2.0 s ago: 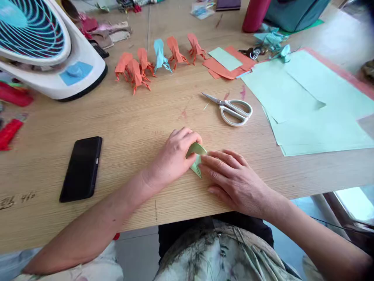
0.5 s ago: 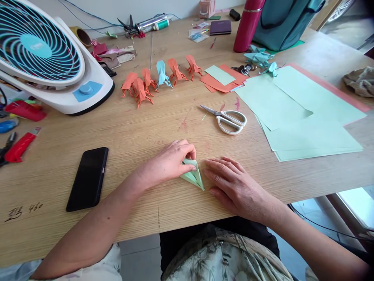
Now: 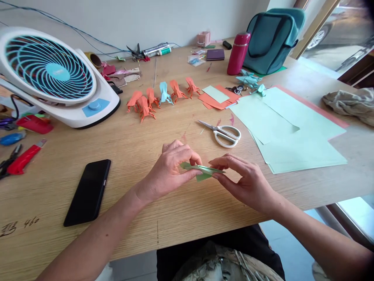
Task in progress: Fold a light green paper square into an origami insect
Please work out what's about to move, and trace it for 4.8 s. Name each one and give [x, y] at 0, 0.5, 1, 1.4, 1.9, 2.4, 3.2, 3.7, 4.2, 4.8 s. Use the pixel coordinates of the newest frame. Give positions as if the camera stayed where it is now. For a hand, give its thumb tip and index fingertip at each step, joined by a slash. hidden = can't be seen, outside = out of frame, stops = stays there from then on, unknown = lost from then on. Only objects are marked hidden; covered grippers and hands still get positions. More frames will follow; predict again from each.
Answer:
folded light green origami paper: [202, 170] [199, 164] [201, 163] [198, 160] [200, 156] [202, 153] [204, 155] [205, 158] [204, 156] [203, 154]
left hand: [202, 170]/[198, 169] [195, 165]/[200, 164] [196, 166]/[201, 164] [192, 161]/[196, 161] [188, 159]/[194, 157] [190, 161]/[194, 159] [190, 161]/[196, 160] [193, 163]/[200, 162] [190, 161]/[196, 160] [188, 161]/[195, 160]
right hand: [215, 173]/[210, 169] [206, 164]/[204, 166] [206, 162]/[204, 165] [208, 160]/[207, 161] [210, 157]/[211, 153] [210, 156]/[211, 156] [210, 159]/[211, 152] [207, 163]/[204, 161] [211, 160]/[207, 157] [211, 158]/[210, 155]

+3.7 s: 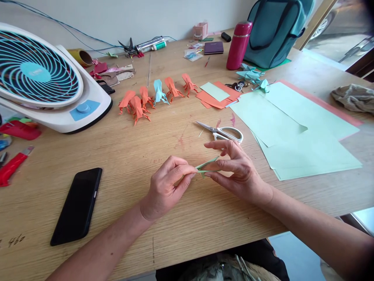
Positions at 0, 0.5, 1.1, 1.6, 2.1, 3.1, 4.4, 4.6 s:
right hand: [206, 173]/[203, 171] [211, 170]/[206, 167] [211, 167]/[209, 164] [212, 169]/[211, 168] [218, 152]/[210, 149] [211, 166]/[200, 161] [206, 172]/[204, 173] [206, 174]/[203, 173]

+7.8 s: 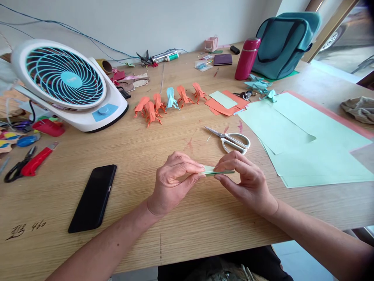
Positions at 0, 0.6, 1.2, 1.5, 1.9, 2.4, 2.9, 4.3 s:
left hand: [205, 174]/[207, 174] [210, 180]/[213, 181] [201, 173]/[204, 177] [203, 173]/[205, 177] [200, 170]/[202, 175] [199, 169]/[201, 174] [201, 171]/[202, 176] [190, 156]/[193, 144]
right hand: [217, 174]/[216, 173] [217, 176]/[214, 178] [222, 169]/[219, 171] [220, 170]/[216, 172] [224, 166]/[221, 168] [222, 166]/[221, 169] [219, 170]/[215, 172] [217, 163]/[219, 169]

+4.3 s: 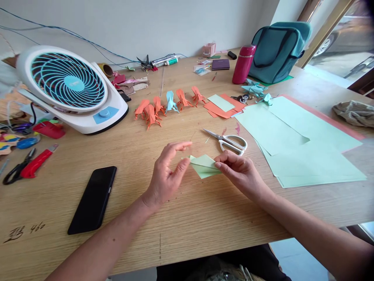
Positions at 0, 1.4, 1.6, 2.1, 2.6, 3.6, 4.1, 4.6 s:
folded light green origami paper: [204, 166] [205, 168] [209, 180] [209, 172] [204, 168] [200, 165] [199, 166] [204, 162]
left hand: [189, 157]/[192, 146] [198, 170]/[207, 156] [203, 173]/[213, 165] [220, 193]/[213, 169] [199, 175]/[201, 173] [200, 171]/[195, 151] [205, 172]/[199, 167] [205, 171]/[199, 168]
right hand: [215, 163]/[216, 170] [213, 172]/[210, 147] [216, 173]/[202, 157] [218, 166]/[208, 161] [215, 164]/[209, 163] [208, 170]/[209, 154] [207, 171]/[209, 158] [214, 161]/[214, 150]

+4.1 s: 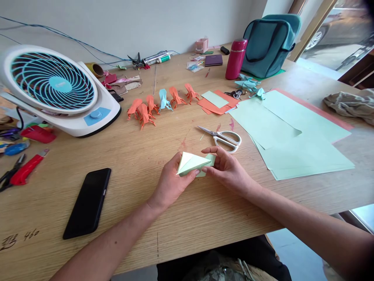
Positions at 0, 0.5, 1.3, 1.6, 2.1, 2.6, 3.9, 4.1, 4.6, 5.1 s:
folded light green origami paper: [193, 163] [198, 159] [204, 154] [204, 154] [204, 157] [213, 165] [205, 167] [204, 167] [205, 169] [205, 170]
left hand: [199, 169]/[194, 165] [199, 168]/[194, 165] [199, 167]/[195, 160] [200, 168]/[197, 162] [199, 171]/[195, 167] [198, 161]/[199, 157] [206, 147]/[219, 150] [203, 142]/[222, 147] [210, 156]/[215, 155] [216, 161]/[217, 160]
right hand: [202, 168]/[203, 155] [208, 157]/[208, 147] [205, 162]/[209, 144] [204, 163]/[209, 144] [211, 158]/[219, 132] [213, 156]/[220, 162] [212, 151]/[209, 151] [213, 150]/[209, 145] [212, 150]/[212, 149] [212, 148]/[213, 151]

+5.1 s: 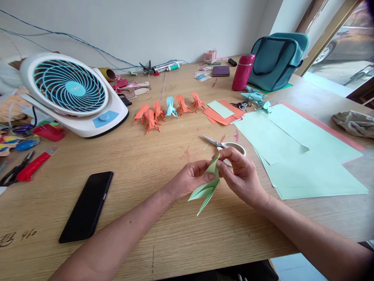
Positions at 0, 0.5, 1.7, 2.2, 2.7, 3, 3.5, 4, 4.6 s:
folded light green origami paper: [208, 184] [208, 189] [205, 191] [203, 190] [203, 191] [204, 191] [206, 192] [210, 193] [209, 202]
left hand: [220, 176]/[221, 174] [210, 162]/[227, 181] [218, 169]/[221, 183] [217, 168]/[217, 183] [217, 169]/[216, 183] [218, 171]/[215, 184] [217, 185]/[225, 183] [214, 193]/[214, 187] [214, 191]/[215, 191]
right hand: [216, 162]/[217, 164] [217, 164]/[217, 166] [219, 164]/[220, 171] [213, 167]/[215, 168] [214, 165]/[216, 171] [216, 164]/[216, 172] [223, 165]/[219, 176] [212, 180]/[208, 184] [210, 194]/[205, 197]

